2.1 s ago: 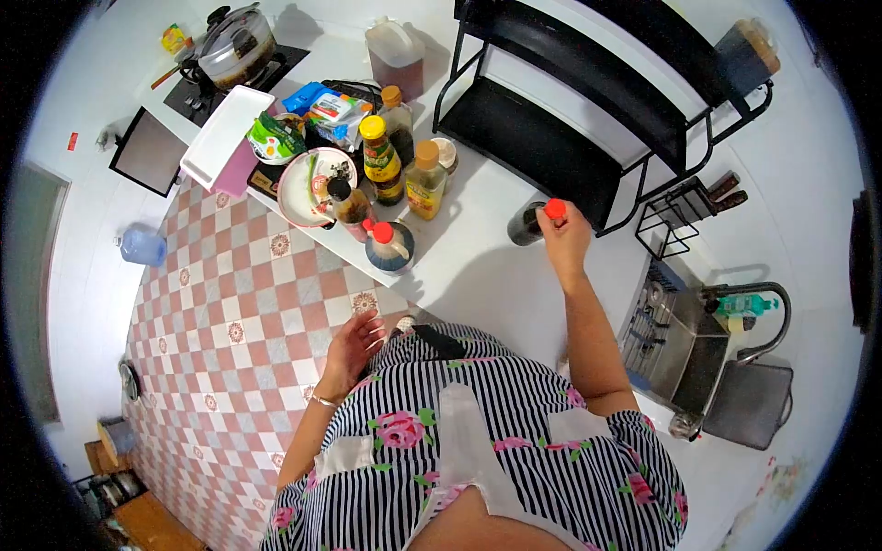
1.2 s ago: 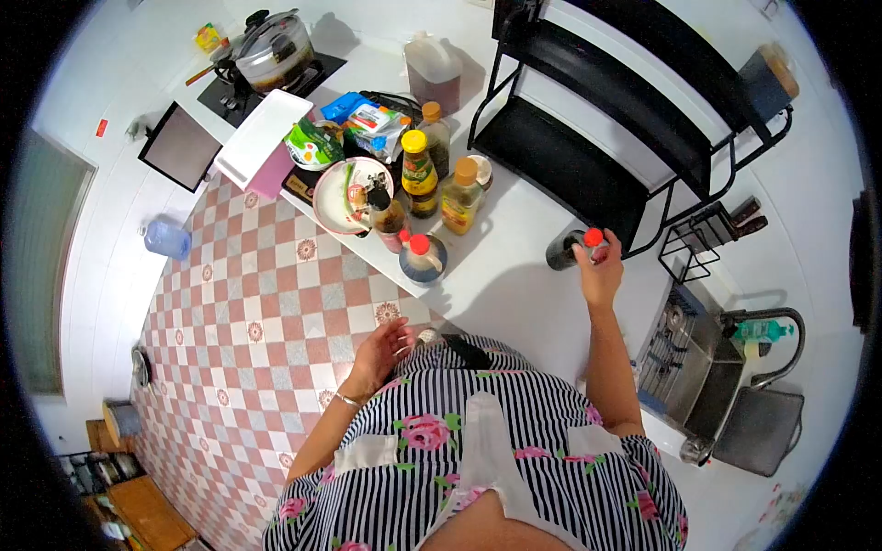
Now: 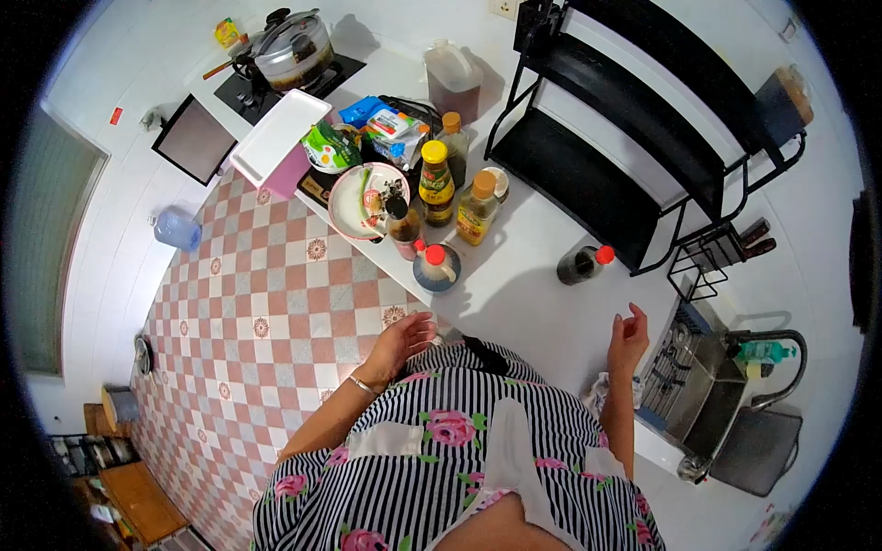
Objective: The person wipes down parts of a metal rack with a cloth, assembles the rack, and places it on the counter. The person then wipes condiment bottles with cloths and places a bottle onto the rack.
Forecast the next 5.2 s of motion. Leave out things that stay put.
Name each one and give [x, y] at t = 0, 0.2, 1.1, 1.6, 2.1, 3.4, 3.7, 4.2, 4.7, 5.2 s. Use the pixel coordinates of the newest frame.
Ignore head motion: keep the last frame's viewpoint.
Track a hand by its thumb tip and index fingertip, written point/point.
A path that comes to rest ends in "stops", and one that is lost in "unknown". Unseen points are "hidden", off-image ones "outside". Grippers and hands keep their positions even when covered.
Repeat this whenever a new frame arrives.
large soy sauce jug with red cap: [436, 266] [436, 266] [436, 266] [436, 266] [452, 271] [568, 317] [567, 324] [579, 337] [582, 331] [576, 329]
blue and white patterned cloth: [597, 394] [597, 394] [597, 394] [597, 394] [622, 377] [650, 372] [603, 353] [644, 330] stops
off-white cloth: hidden hidden hidden hidden [644, 420] [644, 420] [644, 420] [644, 420] [637, 391] [606, 332]
left hand: [414, 316]/[431, 316] [415, 315]/[432, 318] [416, 322]/[431, 323] [466, 294]/[459, 278] [450, 264]/[458, 280] [566, 312]/[552, 324] [565, 332]/[552, 335] [572, 341]/[558, 343] [573, 344]/[582, 311] [564, 340]/[587, 310]
right hand: [620, 318]/[631, 306] [617, 320]/[628, 309] [598, 332]/[609, 318] [623, 356]/[640, 346] [608, 386]/[636, 380] [668, 375]/[669, 363] [635, 356]/[644, 343] [658, 344]/[673, 345] [615, 389]/[622, 383] [592, 306]/[580, 302]

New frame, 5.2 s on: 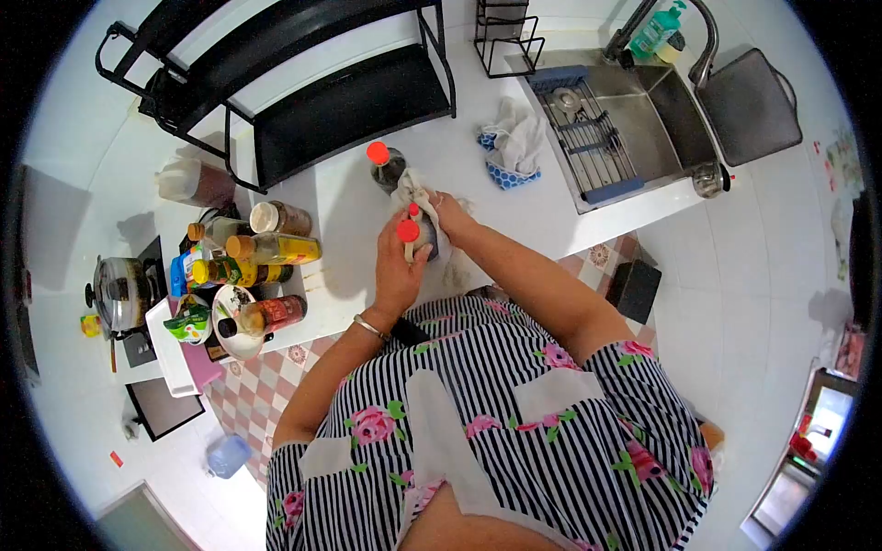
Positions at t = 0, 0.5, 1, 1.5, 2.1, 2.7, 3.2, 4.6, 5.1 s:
large soy sauce jug with red cap: [416, 236] [412, 235] [398, 246] [404, 242] [411, 236] [412, 241] [399, 244] [412, 236] [415, 236]
off-white cloth: [430, 214] [426, 210] [373, 225] [359, 239] [421, 215] [447, 243] [349, 309] [363, 262] [369, 264]
left hand: [422, 251]/[405, 213] [422, 252]/[403, 216] [417, 261]/[405, 231] [419, 258]/[404, 228] [422, 252]/[395, 219] [419, 260]/[384, 225] [354, 290]/[353, 274] [396, 230]/[391, 212] [398, 223]/[397, 209]
right hand: [422, 194]/[417, 200] [433, 196]/[426, 191] [384, 212]/[389, 210] [391, 225]/[400, 211] [426, 225]/[427, 214] [455, 228]/[458, 219] [421, 277]/[419, 272] [424, 212]/[407, 198] [432, 212]/[406, 199]

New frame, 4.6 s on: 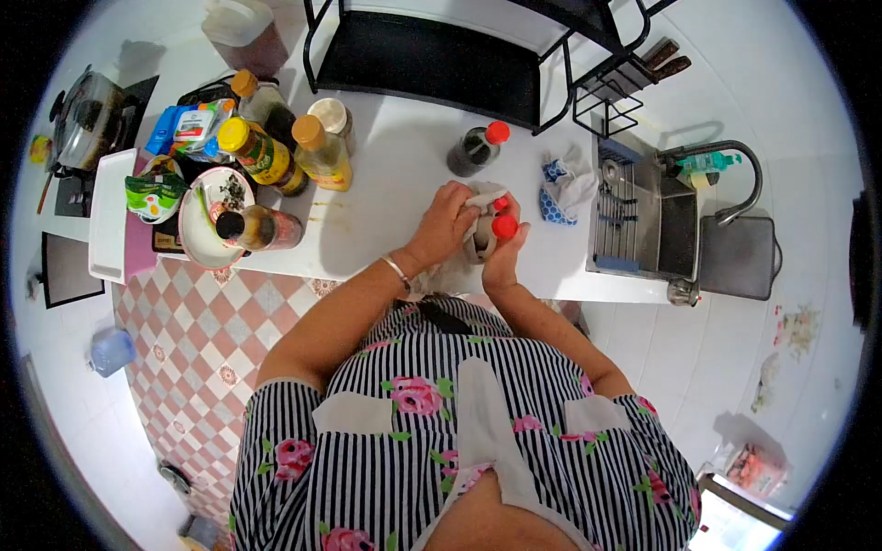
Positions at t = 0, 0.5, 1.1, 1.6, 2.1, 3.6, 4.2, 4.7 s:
off-white cloth: [466, 237] [465, 238] [472, 240] [448, 271] [502, 250] [509, 246] [486, 217] [483, 250]
left hand: [474, 214]/[476, 193] [477, 208]/[478, 193] [470, 258]/[475, 237] [438, 246]/[434, 234] [447, 252]/[462, 214] [499, 264]/[488, 211] [486, 267]/[490, 207] [495, 247]/[471, 215]
right hand: [522, 216]/[501, 190] [529, 219]/[498, 190] [512, 212]/[505, 198] [511, 227]/[520, 202] [499, 280]/[504, 253] [513, 225]/[506, 215] [491, 203]/[476, 202] [479, 212]/[473, 212]

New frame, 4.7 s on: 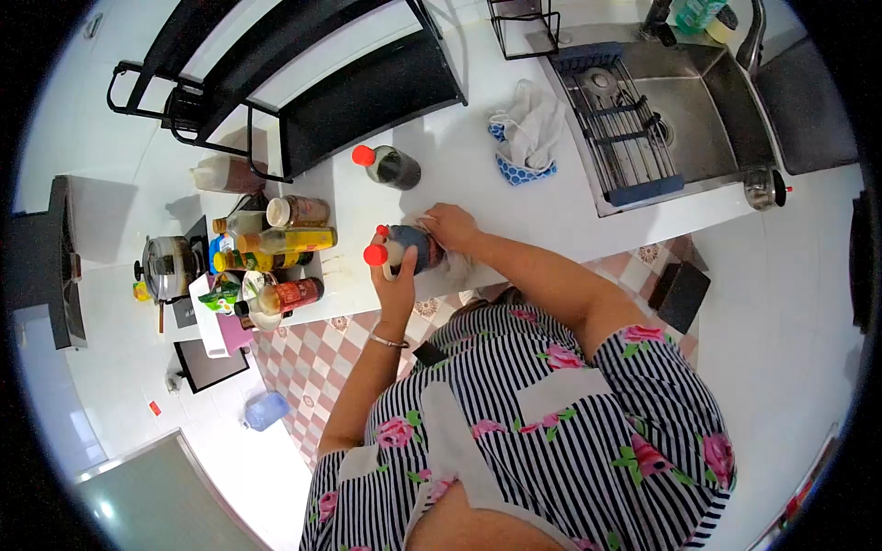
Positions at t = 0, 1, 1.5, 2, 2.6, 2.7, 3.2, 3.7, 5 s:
large soy sauce jug with red cap: [408, 251] [385, 264] [378, 269] [378, 270] [378, 266] [375, 262] [372, 266] [375, 267] [349, 291]
off-white cloth: [444, 251] [384, 229] [375, 242] [379, 245] [419, 260] [413, 256] [392, 252] [413, 259] [409, 306]
left hand: [417, 254]/[391, 233] [404, 277]/[366, 243] [405, 287]/[367, 247] [407, 280]/[372, 253] [386, 288]/[356, 246] [381, 284]/[351, 249] [365, 286]/[357, 263] [376, 286]/[353, 279] [293, 288]/[309, 283]
right hand: [415, 221]/[423, 219] [380, 229]/[382, 224] [377, 240]/[378, 229] [373, 232]/[380, 234] [394, 232]/[402, 230] [385, 227]/[392, 226] [373, 238]/[382, 233] [391, 235]/[393, 227] [372, 250]/[353, 272]

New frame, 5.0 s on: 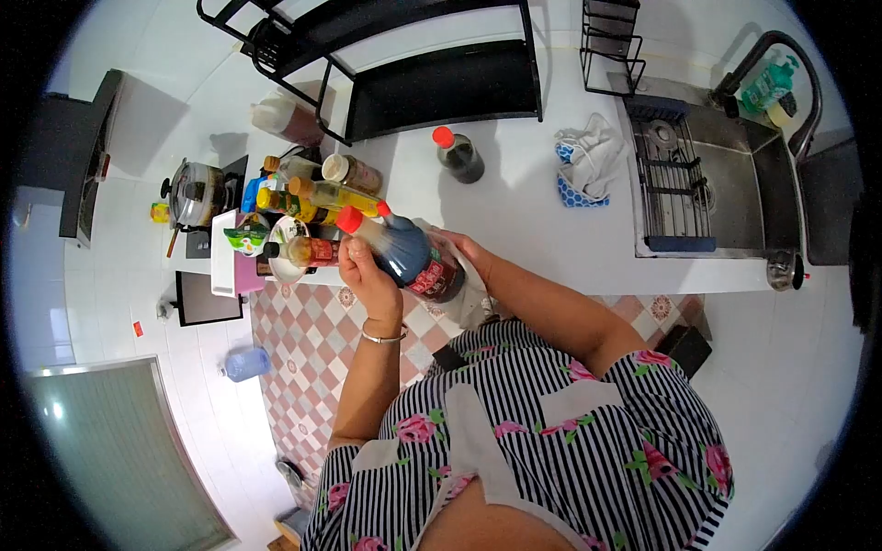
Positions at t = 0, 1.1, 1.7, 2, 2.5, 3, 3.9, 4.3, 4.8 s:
large soy sauce jug with red cap: [409, 258] [392, 241] [408, 245] [416, 247] [394, 240] [401, 242] [416, 195] [460, 219] [451, 243]
blue and white patterned cloth: [587, 164] [583, 159] [374, 243] [401, 192] [420, 183] [475, 227] [483, 184] [501, 168] [519, 292]
off-white cloth: [466, 287] [363, 354] stops
left hand: [354, 238]/[369, 238] [339, 236]/[355, 241] [440, 251]/[405, 205] [412, 237]/[401, 227] [352, 227]/[366, 234] [333, 210]/[358, 194] [387, 190]/[391, 216] [436, 189]/[421, 213] [379, 151]/[440, 149]
right hand: [430, 227]/[406, 243] [565, 181]/[579, 161] [376, 228]/[389, 203] [424, 134]/[404, 151] [430, 187]/[422, 156] [447, 185]/[415, 198] [447, 249]/[457, 204] [496, 160]/[470, 164] [516, 237]/[453, 232]

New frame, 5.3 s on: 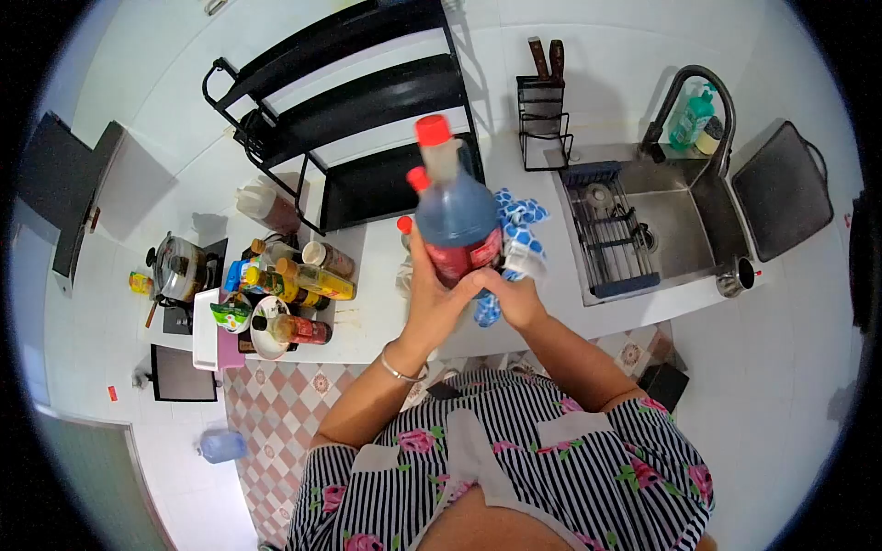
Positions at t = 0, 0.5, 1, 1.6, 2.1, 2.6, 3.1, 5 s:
large soy sauce jug with red cap: [458, 220] [409, 237] [407, 243] [436, 246] [413, 206] [397, 185] [283, 30] outside
blue and white patterned cloth: [515, 248] [463, 218] [444, 208] [464, 319] [469, 245] [431, 255] [463, 251] hidden
left hand: [482, 272]/[438, 217] [457, 281]/[422, 230] [413, 305]/[393, 223] [437, 312]/[419, 204] [418, 220]/[372, 188] [363, 158]/[358, 182] [207, 7]/[219, 27] unknown
right hand: [481, 270]/[475, 243] [448, 213]/[433, 206] [429, 239]/[418, 203] [469, 245]/[421, 248] [468, 218]/[437, 208] [438, 193]/[409, 204] [472, 206]/[447, 220] unknown

